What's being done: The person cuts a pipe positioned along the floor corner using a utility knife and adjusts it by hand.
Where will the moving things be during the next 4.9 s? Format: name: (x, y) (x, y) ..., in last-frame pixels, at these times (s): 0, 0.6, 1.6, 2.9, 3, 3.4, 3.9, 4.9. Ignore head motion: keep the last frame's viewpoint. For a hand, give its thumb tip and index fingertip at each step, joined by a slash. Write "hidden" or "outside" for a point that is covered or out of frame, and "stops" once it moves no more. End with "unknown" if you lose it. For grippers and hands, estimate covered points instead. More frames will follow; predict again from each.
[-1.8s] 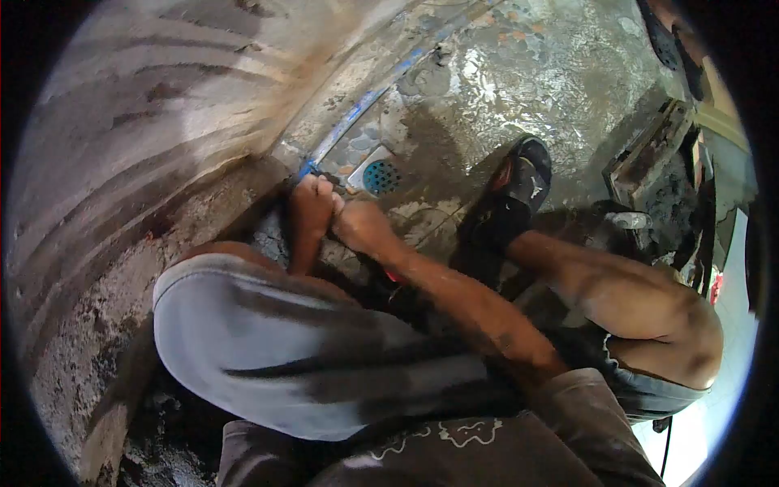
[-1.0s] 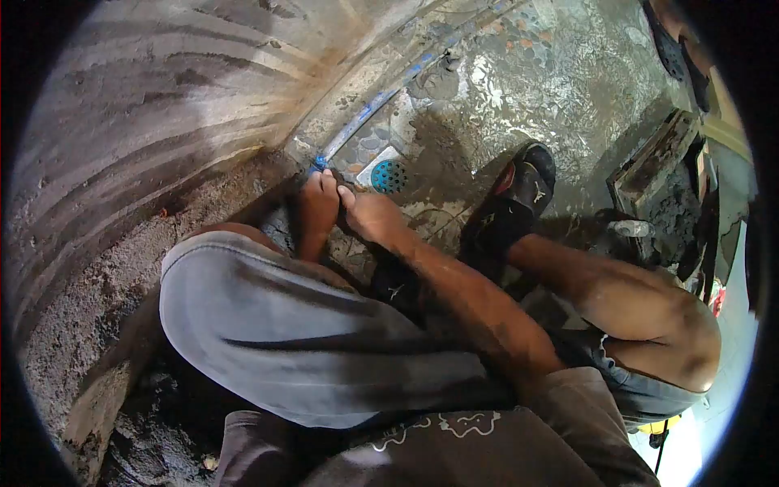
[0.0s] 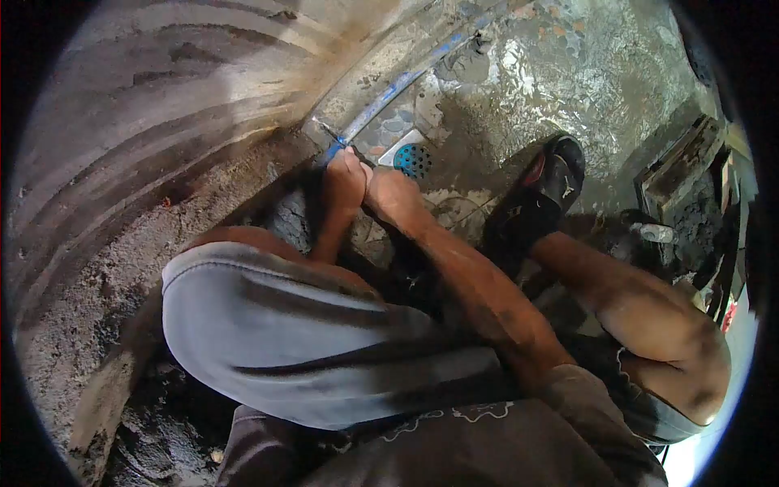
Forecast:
small hand saw with red handle: (364, 162) (376, 170) (379, 172) (367, 161) (368, 162) (370, 165) (373, 163) (377, 169)
left hand: (351, 149)/(353, 161) (366, 158)/(366, 168) (370, 158)/(370, 170) (353, 150)/(352, 159) (353, 151)/(351, 162) (350, 148)/(349, 158) (358, 149)/(358, 162) (361, 155)/(358, 167)
right hand: (362, 170)/(373, 184) (377, 191)/(387, 193) (375, 196)/(384, 200) (378, 193)/(368, 157) (379, 195)/(368, 159) (387, 199)/(367, 169) (389, 190)/(373, 160) (393, 203)/(382, 178)

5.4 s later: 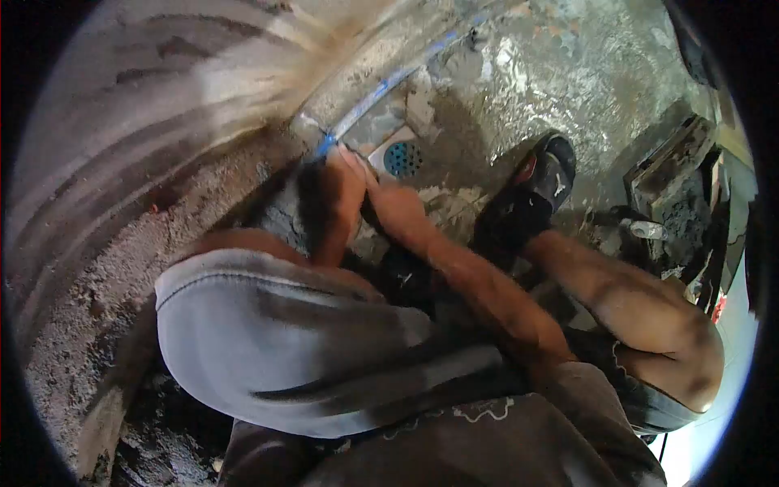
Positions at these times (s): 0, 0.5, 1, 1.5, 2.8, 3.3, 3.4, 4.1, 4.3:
small hand saw with red handle: (363, 164) (365, 166) (366, 167) (362, 171) (388, 180) (384, 186) (388, 183) (380, 176) (380, 181)
left hand: (344, 144)/(339, 155) (354, 153)/(352, 165) (354, 153)/(349, 166) (386, 96)/(368, 96) (420, 70)/(443, 46) (420, 66)/(436, 46) (422, 62)/(435, 44) (427, 69)/(442, 47) (417, 70)/(442, 44)
right hand: (376, 194)/(363, 164) (379, 201)/(368, 173) (382, 201)/(367, 165) (353, 169)/(363, 180) (360, 170)/(370, 184) (364, 178)/(377, 191) (365, 174)/(378, 192) (377, 198)/(360, 163) (376, 205)/(358, 165)

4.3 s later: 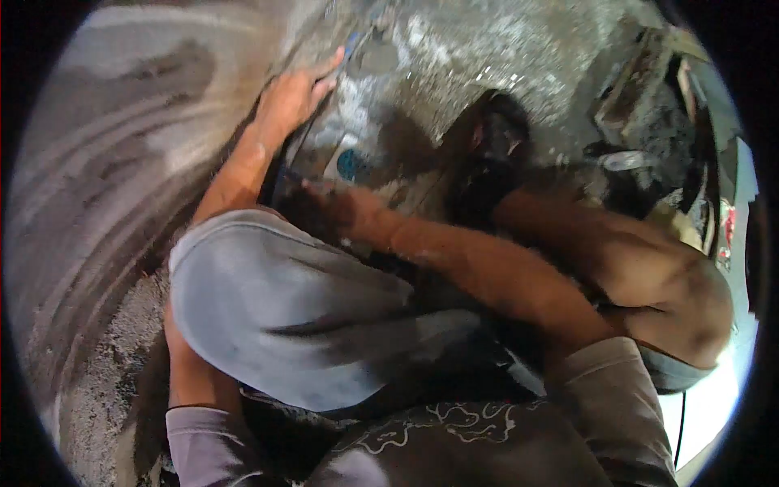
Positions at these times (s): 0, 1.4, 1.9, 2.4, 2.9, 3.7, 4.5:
small hand saw with red handle: (333, 192) (400, 100) (352, 152) (298, 171) (312, 197) (313, 191) (317, 211)
left hand: (331, 84)/(343, 51) (324, 45)/(312, 40) (328, 76)/(327, 73) (344, 73)/(322, 77) (346, 65)/(321, 76) stops
right hand: (335, 215)/(310, 184) (421, 119)/(377, 116) (399, 168)/(345, 155) (329, 163)/(280, 167) (331, 210)/(296, 182) (334, 209)/(302, 176) (343, 213)/(311, 184)

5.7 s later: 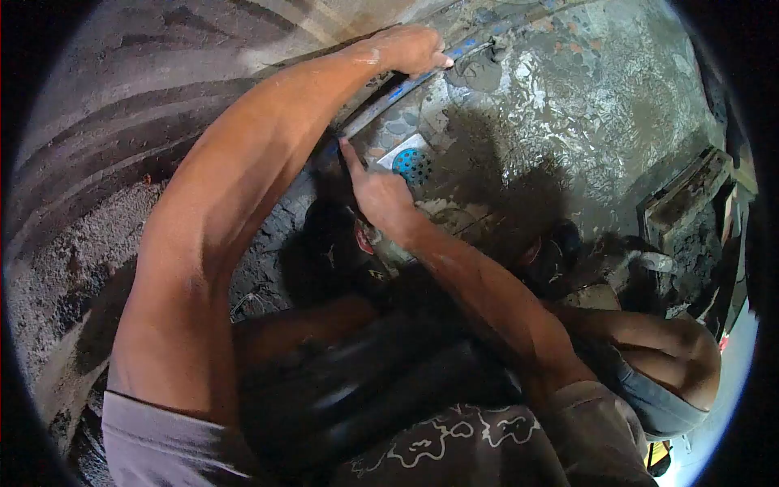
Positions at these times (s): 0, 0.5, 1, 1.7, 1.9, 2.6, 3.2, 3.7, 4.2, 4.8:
small hand saw with red handle: (351, 175) (354, 181) (366, 182) (365, 167) (366, 178) (352, 180) (361, 189) (363, 184) (353, 184) (365, 174)
right hand: (370, 187)/(355, 142) (374, 187)/(358, 141) (387, 203)/(370, 157) (374, 190)/(359, 147) (380, 194)/(365, 150) (368, 184)/(350, 138) (380, 198)/(363, 154) (380, 203)/(365, 157) (369, 191)/(356, 145) (371, 189)/(383, 175)

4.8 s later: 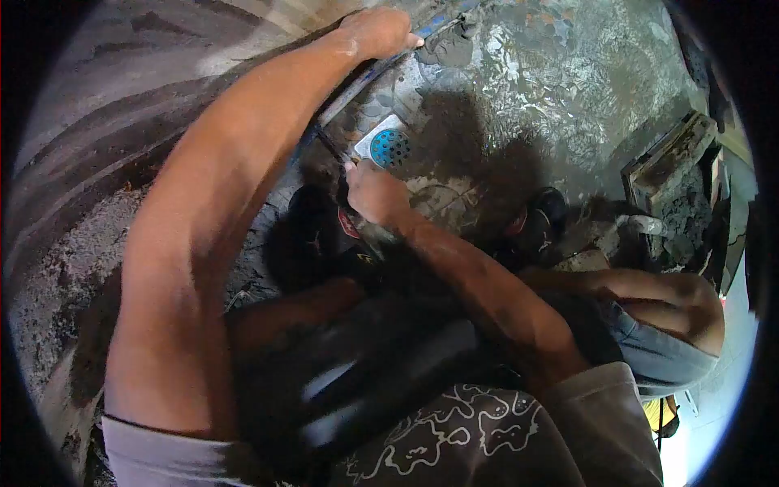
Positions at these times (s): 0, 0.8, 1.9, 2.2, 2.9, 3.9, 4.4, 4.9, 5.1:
small hand saw with red handle: (343, 159) (339, 148) (342, 151) (348, 153) (342, 179) (344, 173) (346, 162) (340, 158) (347, 163)
left hand: (417, 43)/(394, 35) (427, 32)/(419, 29) (429, 38)/(419, 33) (428, 41)/(417, 32) (412, 43)/(401, 37) (411, 36)/(399, 23) (420, 37)/(408, 26) (416, 47)/(404, 32) (419, 38)/(409, 24)
right hand: (351, 173)/(362, 158) (349, 168)/(349, 159) (342, 180)/(347, 170) (350, 175)/(353, 164) (362, 186)/(344, 146) (350, 171)/(335, 129) (352, 177)/(337, 134) stops

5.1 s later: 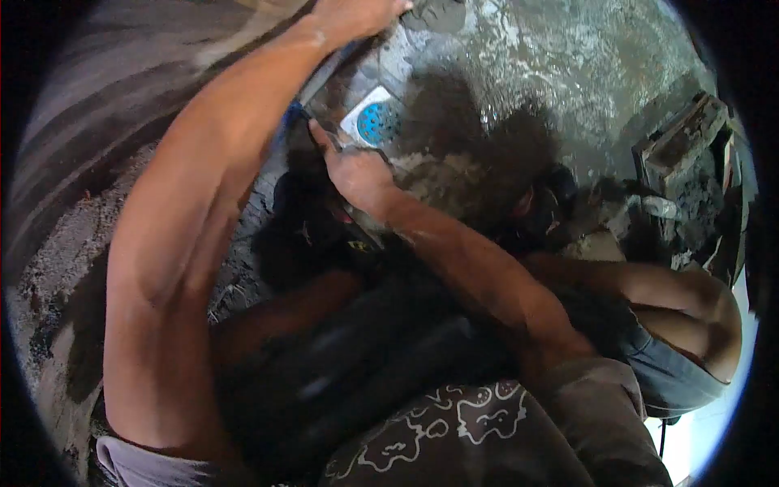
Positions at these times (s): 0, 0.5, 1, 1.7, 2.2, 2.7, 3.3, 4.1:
small hand saw with red handle: (331, 142) (330, 139) (325, 133) (332, 135) (334, 142) (324, 127) (341, 135) (332, 135)
left hand: (402, 1)/outside (401, 5)/outside (390, 21)/(360, 12) unknown
right hand: (342, 160)/(321, 115) (339, 150)/(315, 108) (351, 165)/(330, 123) (367, 166)/(347, 132) (357, 175)/(364, 155) (331, 135)/(352, 140) (348, 146)/(372, 154) (348, 153)/(361, 141)

